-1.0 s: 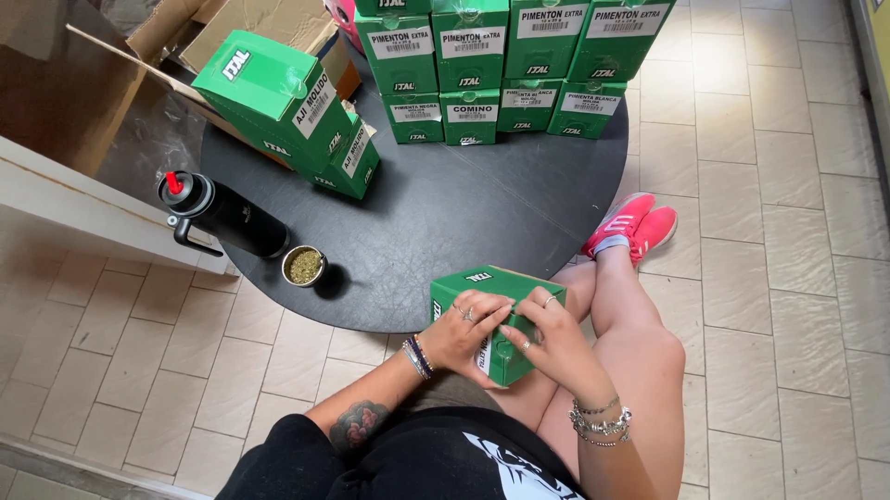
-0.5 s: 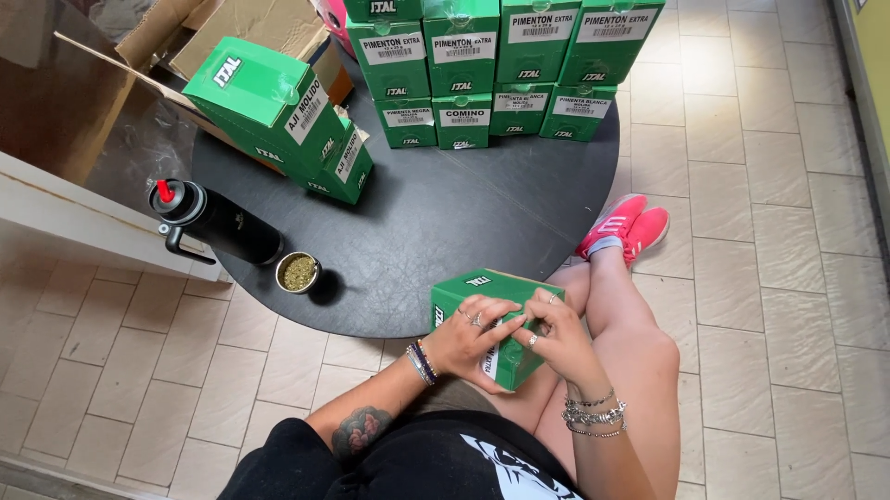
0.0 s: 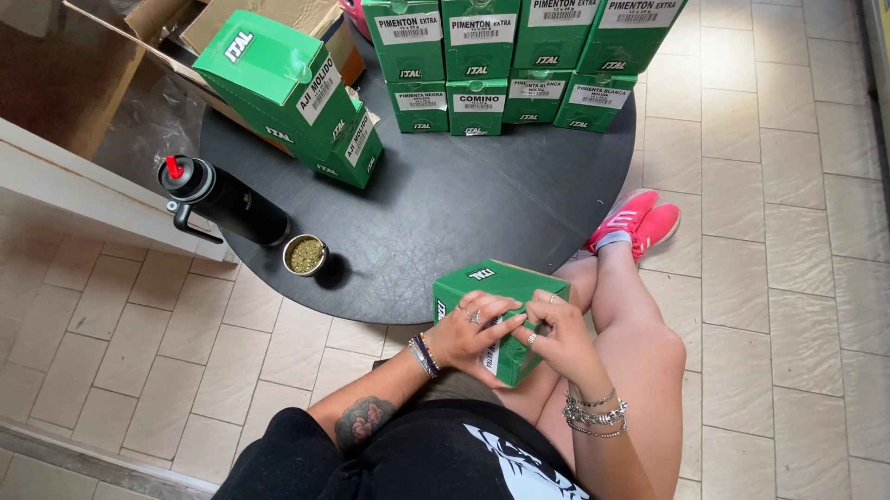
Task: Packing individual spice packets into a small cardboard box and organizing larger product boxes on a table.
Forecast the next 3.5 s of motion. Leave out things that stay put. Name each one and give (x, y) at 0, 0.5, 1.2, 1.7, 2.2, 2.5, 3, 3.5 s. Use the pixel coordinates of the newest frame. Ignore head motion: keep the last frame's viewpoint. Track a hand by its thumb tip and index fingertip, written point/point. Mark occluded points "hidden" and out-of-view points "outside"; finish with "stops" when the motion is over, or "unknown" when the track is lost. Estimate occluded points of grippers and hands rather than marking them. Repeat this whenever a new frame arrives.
green cardboard box of spice packets: (499, 317) (498, 304) (486, 255) (477, 257) (471, 275) (471, 266) (474, 265) (456, 277)
left hand: (503, 388)/(520, 317) (469, 359)/(469, 284) (493, 311)/(446, 265) (469, 306)/(429, 252) (456, 321)/(441, 272) (433, 268)/(432, 239) (442, 257)/(425, 244) (420, 280)/(409, 287)
right hand: (513, 331)/(543, 338) (574, 349)/(590, 256) (579, 203)/(600, 200) (548, 250)/(539, 217) (501, 259)/(511, 243) (515, 267)/(534, 269) (503, 284)/(518, 257) (489, 295)/(498, 259)

